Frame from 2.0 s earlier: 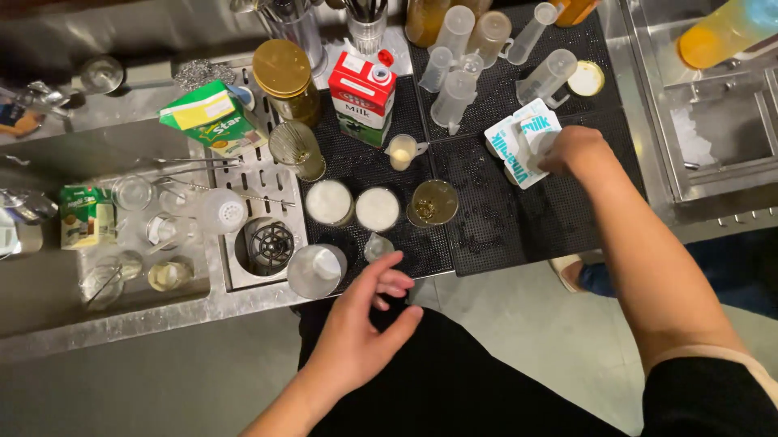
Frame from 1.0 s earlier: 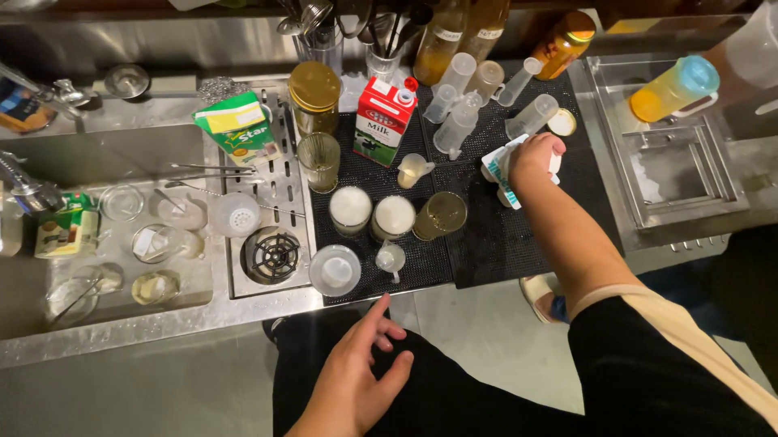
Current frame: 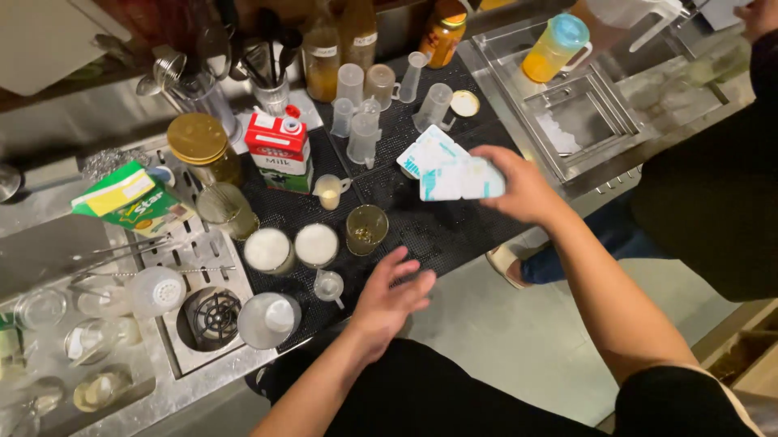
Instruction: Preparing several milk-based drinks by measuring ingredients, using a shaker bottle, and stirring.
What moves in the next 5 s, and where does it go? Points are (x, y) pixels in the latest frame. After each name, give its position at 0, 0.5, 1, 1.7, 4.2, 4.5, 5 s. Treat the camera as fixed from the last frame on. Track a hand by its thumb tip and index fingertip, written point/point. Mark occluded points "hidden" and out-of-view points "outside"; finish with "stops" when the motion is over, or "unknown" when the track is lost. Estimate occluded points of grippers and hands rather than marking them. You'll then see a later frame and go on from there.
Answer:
white yogurt cup: (442, 182) (449, 239) (454, 244) (479, 240) outside outside outside
white yogurt cup: (483, 178) (468, 250) (468, 248) (485, 268) hidden hidden hidden
left hand: (426, 276)/(403, 250) (461, 243)/(438, 225) (469, 253)/(445, 256) (497, 260)/(473, 226) outside outside outside
right hand: (483, 199)/(477, 152) (467, 258)/(478, 240) (477, 255)/(508, 232) (507, 243)/(478, 264) (35, 395)/(14, 404) outside outside

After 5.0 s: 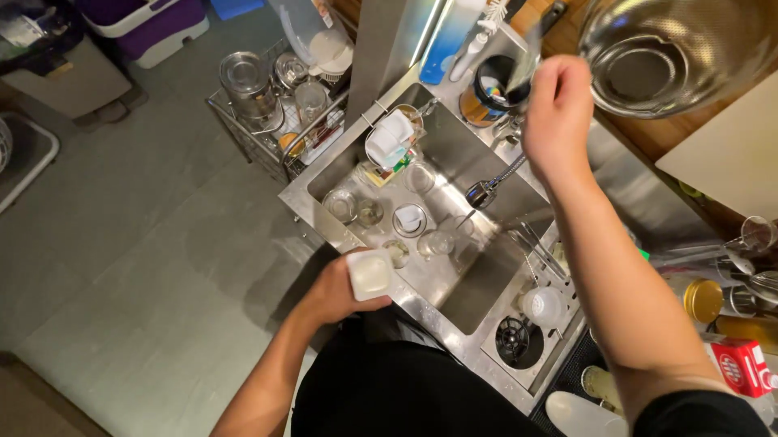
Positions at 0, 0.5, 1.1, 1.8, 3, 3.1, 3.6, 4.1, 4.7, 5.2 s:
white yogurt cup: (370, 274) (371, 268) outside (525, 328) (429, 157) (439, 153) hidden hidden hidden hidden
translucent shaker cup: (581, 416) (581, 416) (581, 416) (471, 308) (380, 224) (374, 224) (516, 359) outside outside outside
small clear measuring cup: outside outside outside outside outside outside outside outside (535, 406) (498, 393)
left hand: (387, 303)/(378, 255) (397, 289)/(373, 242) outside/(610, 436) (472, 340)/(497, 293) (396, 252)/(371, 203) (390, 252)/(366, 204) (507, 388)/(538, 333) outside outside/(575, 425) outside/(539, 398)
right hand: (534, 69)/(530, 78) (409, 257)/(407, 215) outside (520, 333)/(534, 318) (451, 148)/(448, 152) (444, 138)/(455, 147) outside outside outside outside

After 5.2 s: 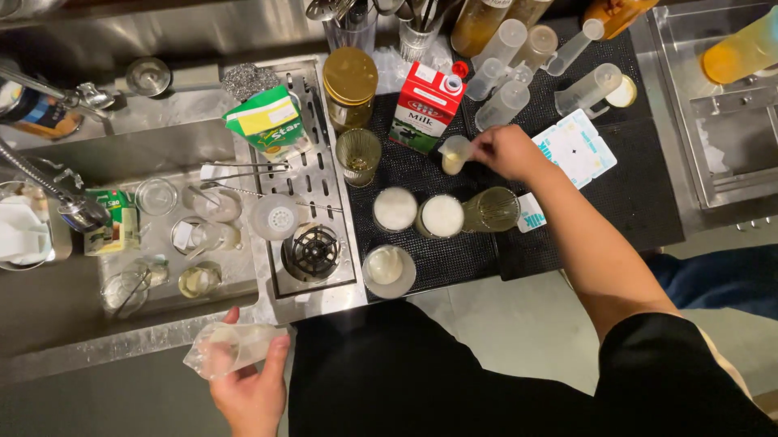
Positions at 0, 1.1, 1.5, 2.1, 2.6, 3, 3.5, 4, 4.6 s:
small clear measuring cup: (231, 348) (474, 249) (465, 248) (465, 248) (465, 248) (465, 248) (465, 248) (465, 248) hidden
tall handled measuring cup with yellowish base: (456, 154) (693, 117) (700, 115) (607, 107) (378, 175) (289, 285) (301, 274) (359, 237) (307, 262)
red and green milk carton: (427, 107) (427, 107) (427, 107) (427, 107) (427, 107) (414, 111) (420, 107) (523, 127) (435, 167)
left hand: (284, 339)/(244, 317) (475, 264)/(466, 229) (482, 318)/(466, 286) (590, 214)/(532, 92) (402, 228)/(347, 174) (316, 316)/(257, 288) (325, 306)/(268, 278) (351, 292)/(319, 232) (279, 321)/(268, 257)
right hand: (475, 156)/(473, 149) (759, 133)/(775, 123) outside (701, 114)/(719, 98) (509, 116)/(533, 31) (424, 144)/(441, 61) (410, 116)/(432, 82) (462, 176)/(527, 102) (329, 235)/(277, 215)

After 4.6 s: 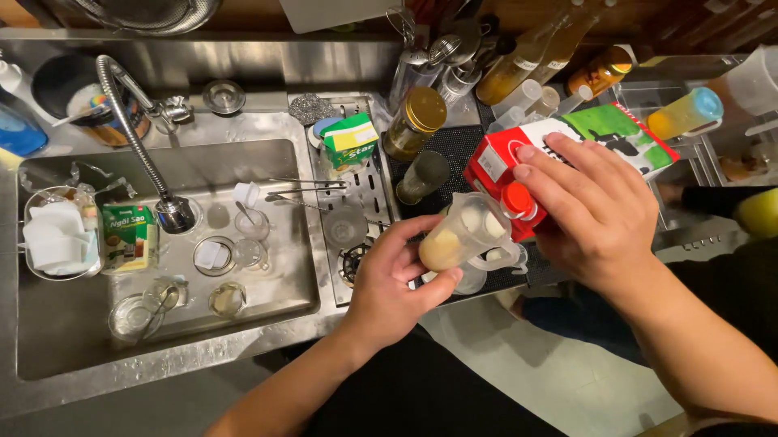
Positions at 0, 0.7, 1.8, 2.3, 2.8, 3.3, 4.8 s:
tall handled measuring cup with yellowish base: (463, 232) (484, 233) (513, 246) (518, 246) (523, 240) (534, 225) (468, 264)
red and green milk carton: (565, 160) (616, 149) (653, 162) (663, 162) (648, 164) (576, 170) (497, 143)
left hand: (457, 276)/(442, 223) (478, 273)/(465, 220) (509, 280)/(493, 227) (515, 281)/(498, 227) (520, 273)/(503, 223) (532, 256)/(517, 208) (458, 285)/(454, 253)
right hand: (529, 195)/(524, 166) (566, 184)/(549, 160) (621, 197)/(598, 175) (630, 194)/(607, 172) (628, 183)/(616, 163) (596, 182)/(607, 142) (570, 228)/(628, 186)

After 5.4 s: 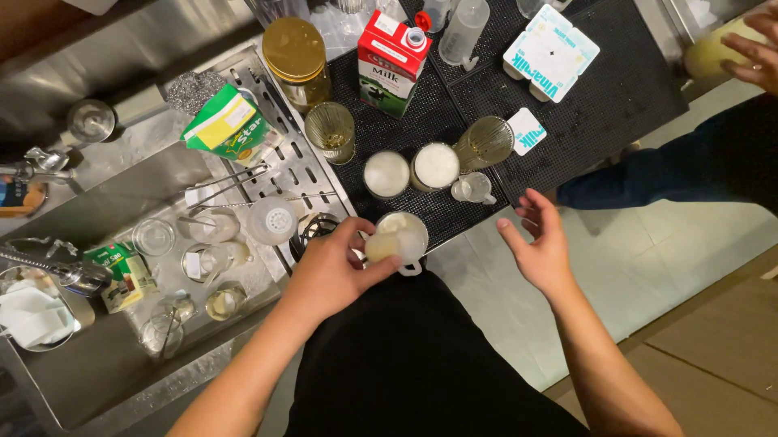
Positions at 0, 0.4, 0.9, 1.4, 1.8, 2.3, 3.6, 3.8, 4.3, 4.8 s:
long twisted bar spoon: (267, 200) (267, 200) (267, 200) (267, 200) (267, 200) (267, 200) (361, 218) (474, 208) (540, 270) (463, 254)
left hand: (393, 268)/(373, 232) (383, 286)/(354, 224) (380, 287)/(357, 233) (228, 228)/(229, 220) (251, 206)/(254, 210) (203, 199)/(211, 195) (257, 297)/(241, 271) (345, 297)/(322, 281) (388, 246)/(377, 212) (364, 251)/(365, 219)
right hand: (501, 224)/(531, 192) (456, 251)/(458, 240) (438, 267)/(438, 252) (439, 273)/(439, 261) (440, 287)/(439, 277) (418, 296)/(416, 286) (351, 247)/(338, 241) (497, 231)/(473, 226) (574, 273)/(555, 273) (484, 254)/(463, 252)

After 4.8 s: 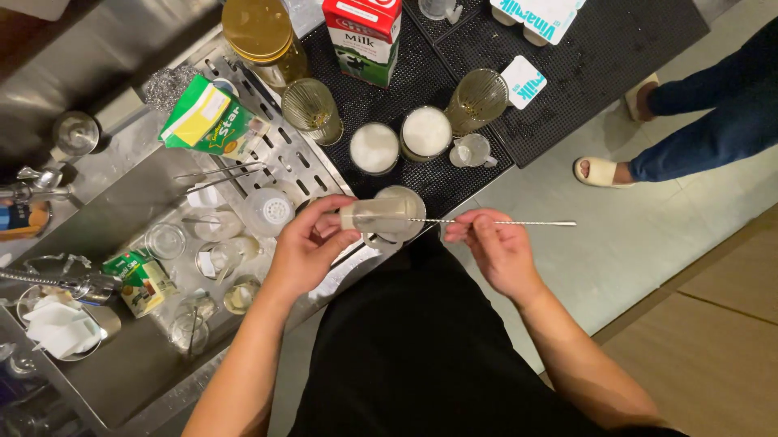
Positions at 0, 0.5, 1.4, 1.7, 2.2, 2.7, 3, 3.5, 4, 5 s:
tall handled measuring cup with yellowish base: (376, 216) (372, 222) (368, 215) (374, 217) (377, 219) (381, 220) (377, 222) (382, 225) (376, 228) (361, 231)
long twisted bar spoon: (468, 221) (494, 219) (485, 211) (444, 213) (459, 202) (470, 216) (486, 214) (473, 214) (501, 219) (518, 208)
left hand: (356, 235)/(352, 202) (354, 241)/(350, 209) (348, 233)/(344, 201) (356, 237)/(351, 203) (359, 240)/(354, 206) (363, 237)/(360, 206) (361, 237)/(359, 205) (365, 241)/(359, 207) (358, 243)/(352, 209) (343, 257)/(334, 222)
right hand: (483, 219)/(462, 221) (508, 219)/(487, 219) (514, 207)/(495, 210) (469, 205)/(451, 212) (483, 191)/(463, 201) (486, 211)/(465, 216) (510, 210)/(492, 212) (492, 208)/(474, 212) (521, 215)/(503, 219) (552, 199)/(530, 205)

